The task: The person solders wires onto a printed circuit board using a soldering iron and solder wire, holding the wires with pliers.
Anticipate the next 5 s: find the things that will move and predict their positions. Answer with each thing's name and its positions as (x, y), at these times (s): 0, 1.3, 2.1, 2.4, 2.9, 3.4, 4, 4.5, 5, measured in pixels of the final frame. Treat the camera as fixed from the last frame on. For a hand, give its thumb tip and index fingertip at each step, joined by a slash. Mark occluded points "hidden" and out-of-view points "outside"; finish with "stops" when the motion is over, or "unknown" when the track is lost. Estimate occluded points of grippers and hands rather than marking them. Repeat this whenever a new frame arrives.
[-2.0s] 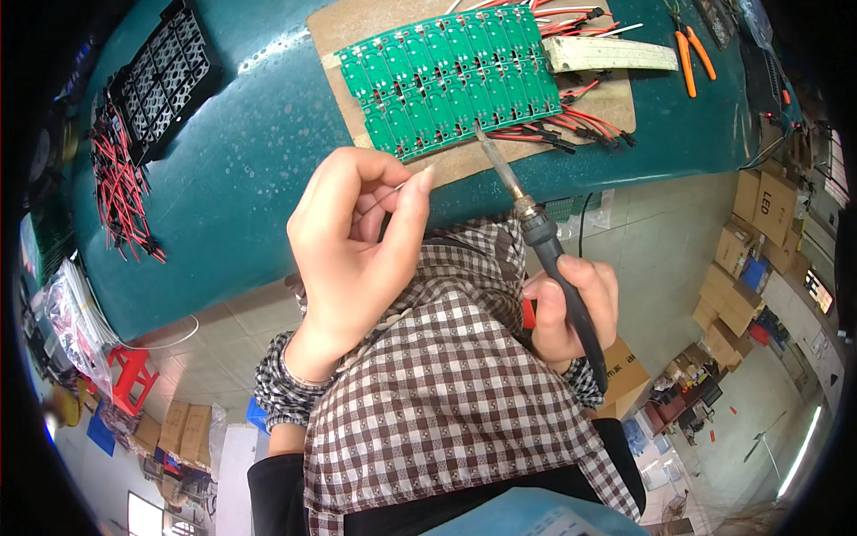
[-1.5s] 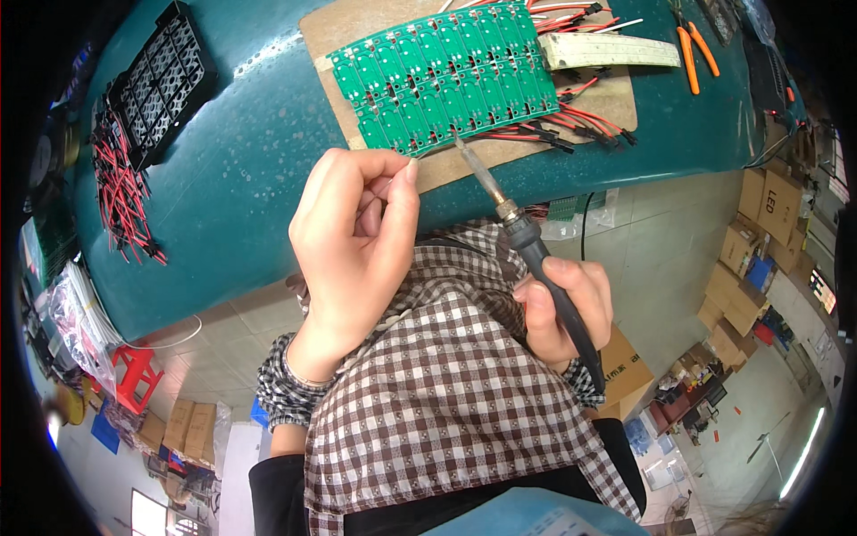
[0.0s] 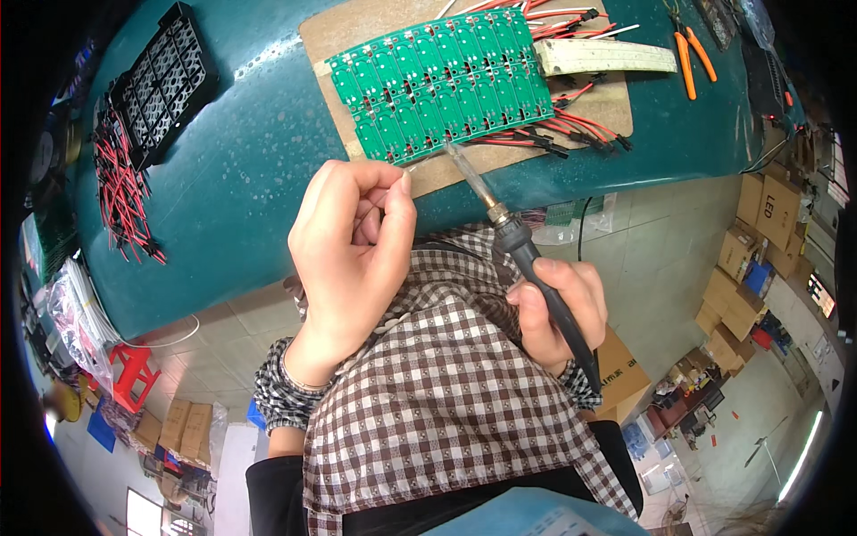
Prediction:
black-handled soldering iron: (525, 256) (550, 252) (537, 247) (537, 246) (567, 245) (551, 242) (546, 242) (560, 245) (563, 242)
thin silver solder wire: (408, 169) (417, 167) (436, 153) (445, 158) (432, 174) (445, 154) (457, 152) (456, 164) (463, 149)
left hand: (400, 184)/(392, 187) (409, 182)/(403, 183) (425, 169)/(419, 164) (436, 177)/(433, 169) (436, 177)/(423, 177) (434, 170)/(428, 167) (448, 168)/(445, 164) (440, 180)/(437, 177) (449, 162)/(446, 163)
right hand: (517, 292)/(535, 263) (535, 287)/(557, 262) (523, 284)/(545, 255) (525, 284)/(542, 257) (550, 278)/(561, 267) (546, 275)/(560, 251) (535, 279)/(550, 258) (548, 277)/(567, 259) (551, 275)/(570, 255)

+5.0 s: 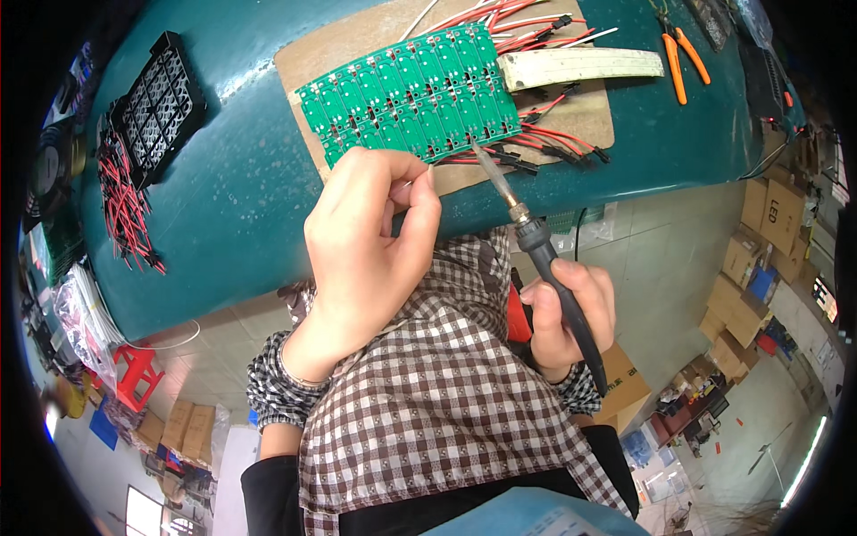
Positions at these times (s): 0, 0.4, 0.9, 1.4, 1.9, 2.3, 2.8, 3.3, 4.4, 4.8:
black-handled soldering iron: (542, 255) (535, 254) (531, 254) (562, 254) (520, 235) (526, 237) (547, 243) (569, 230) (545, 235) (542, 234)
thin silver solder wire: (434, 165) (436, 163) (441, 171) (436, 171) (416, 146) (436, 141) (460, 152) (435, 143) (460, 138) (451, 143)
left hand: (421, 179)/(416, 180) (426, 178)/(419, 178) (435, 183)/(432, 180) (422, 189)/(420, 184) (404, 165)/(402, 158) (426, 153)/(422, 149) (442, 169)/(440, 161) (422, 159)/(417, 155) (446, 147)/(442, 143) (428, 156)/(422, 153)
right hand: (531, 288)/(549, 269) (524, 289)/(533, 275) (519, 288)/(539, 261) (547, 288)/(568, 267) (510, 271)/(528, 246) (513, 274)/(535, 244) (535, 280)/(558, 254) (558, 268)/(584, 238) (534, 273)/(554, 241) (529, 272)/(552, 243)

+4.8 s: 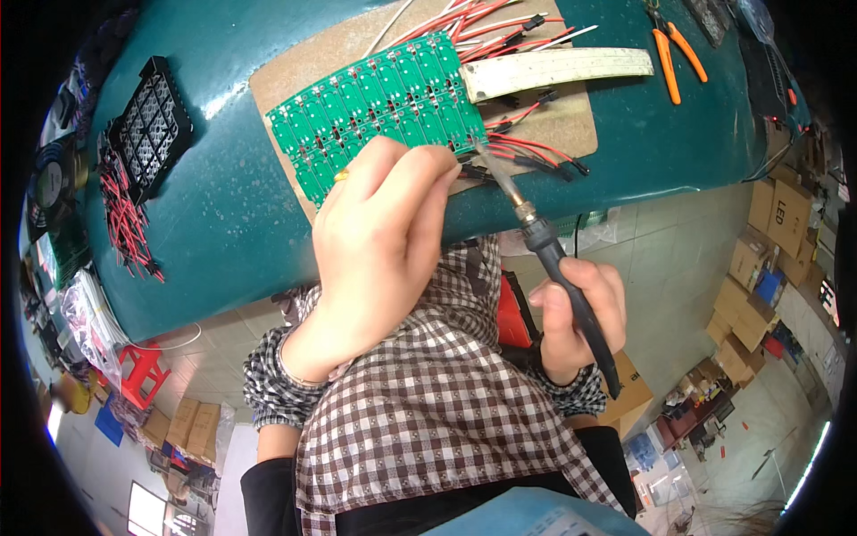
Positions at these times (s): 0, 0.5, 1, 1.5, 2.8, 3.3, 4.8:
black-handled soldering iron: (550, 253) (582, 253) (562, 250) (558, 249) (584, 217) (516, 202) (491, 216)
thin silver solder wire: (461, 162) (466, 175) (464, 156) (471, 151) (373, 211) (336, 158) (351, 142)
left hand: (437, 174)/(430, 172) (447, 182)/(442, 181) (454, 166)/(448, 163) (459, 164)/(456, 160) (361, 229)/(345, 225) (336, 173)/(328, 177) (355, 162)/(343, 166)
right hand: (537, 290)/(560, 263) (572, 288)/(594, 263) (552, 286)/(562, 276) (546, 286)/(569, 256) (597, 268)/(621, 230) (521, 249)/(531, 218) (499, 256)/(496, 230)

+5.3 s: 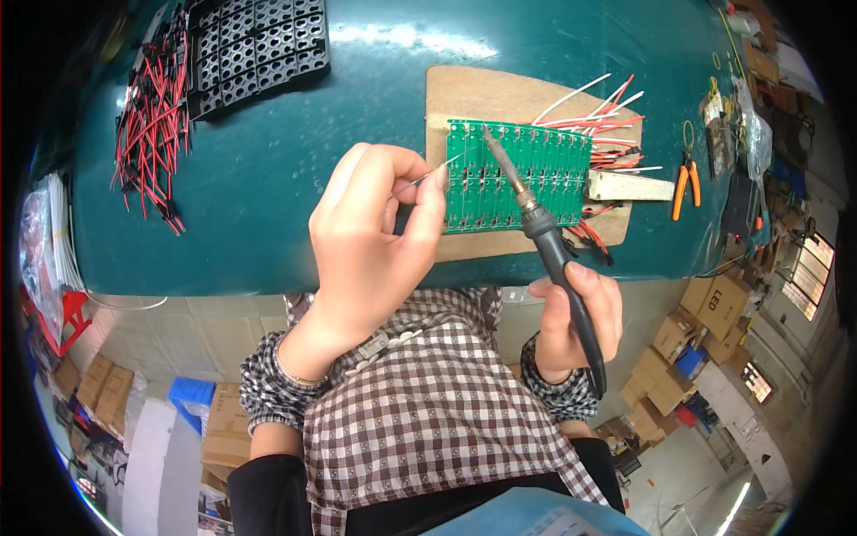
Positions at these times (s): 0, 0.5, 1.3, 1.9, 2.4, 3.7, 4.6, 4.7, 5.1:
black-handled soldering iron: (552, 249) (548, 245) (543, 252) (556, 249) (546, 246) (570, 244) (548, 246) stops
thin silver solder wire: (439, 166) (446, 154) (454, 159) (449, 159) (456, 152) hidden (445, 157) (446, 155) (453, 155)
left hand: (430, 177)/(422, 181) (431, 170)/(431, 170) (440, 171)/(442, 170) stops
right hand: (541, 286)/(569, 264) (543, 279)/(566, 255) (538, 287)/(560, 262) (554, 283)/(578, 259) (541, 282)/(565, 255) (570, 280)/(589, 254) unknown

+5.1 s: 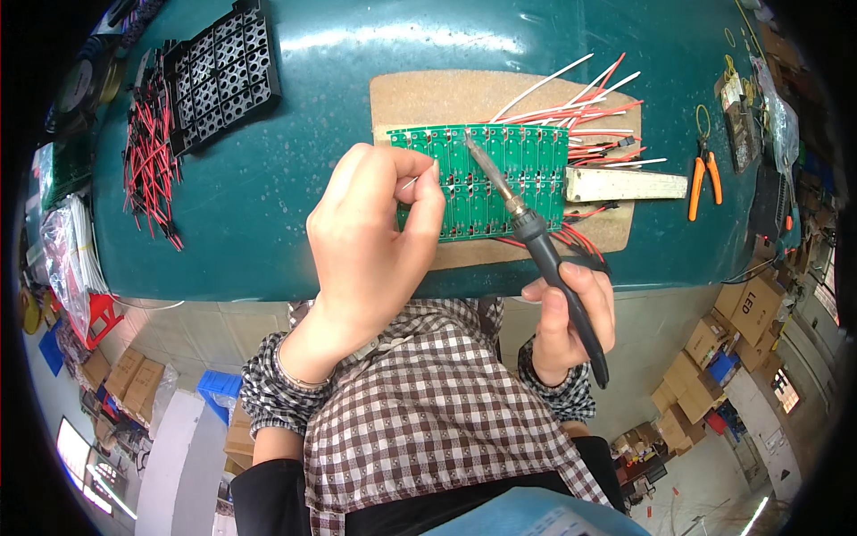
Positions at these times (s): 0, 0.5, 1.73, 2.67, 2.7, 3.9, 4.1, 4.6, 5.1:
black-handled soldering iron: (544, 253) (551, 255) (540, 252) (553, 252) (553, 252) (550, 260) (547, 260) (568, 256) (558, 254)
thin silver solder wire: (435, 162) (440, 178) (435, 164) (448, 165) (449, 164) (461, 161) (460, 163) (455, 172) (467, 157)
left hand: (426, 170)/(422, 173) (428, 197)/(422, 195) (423, 181)/(421, 180) (433, 185)/(433, 181) (434, 184)/(435, 180) (450, 179)/(446, 176) (449, 181)/(446, 176) (445, 184)/(437, 185) (458, 170)/(454, 169)
right hand: (541, 292)/(563, 264) (547, 295)/(570, 266) (539, 288)/(563, 260) (552, 289)/(574, 262) (552, 289)/(575, 262) (548, 298)/(569, 272) (546, 299)/(567, 271) (571, 296)/(592, 270) (557, 292)/(578, 266)

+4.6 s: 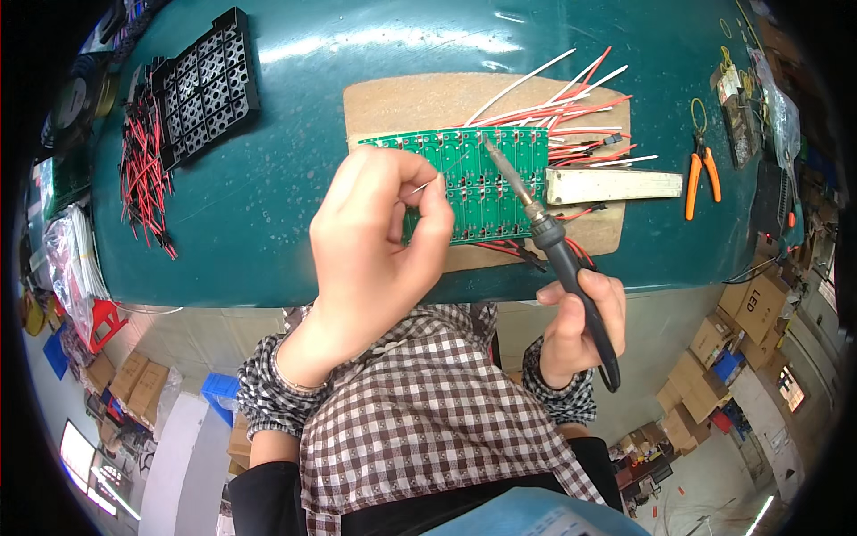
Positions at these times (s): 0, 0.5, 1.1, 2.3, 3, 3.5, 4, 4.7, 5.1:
black-handled soldering iron: (560, 257) (550, 255) (549, 259) (549, 253) (572, 273) (555, 270) (548, 269) (552, 274) (573, 274)
thin silver solder wire: (442, 174) (454, 159) (461, 158) (450, 158) (456, 175) (470, 165) (472, 161) (484, 161) (476, 186)
left hand: (433, 187)/(424, 188) (446, 172)/(441, 172) (442, 169)/(443, 168) (437, 177)/(431, 175) (444, 191)/(440, 191) (459, 178)/(455, 177) (463, 180)/(457, 177) (471, 177)/(466, 176) (455, 195)/(450, 199)
right hand: (564, 298)/(585, 271) (550, 294)/(570, 268) (548, 298)/(568, 271) (546, 293)/(566, 266) (556, 306)/(579, 294) (542, 304)/(558, 289) (537, 305)/(552, 290) (542, 311)/(557, 295) (557, 309)/(581, 293)

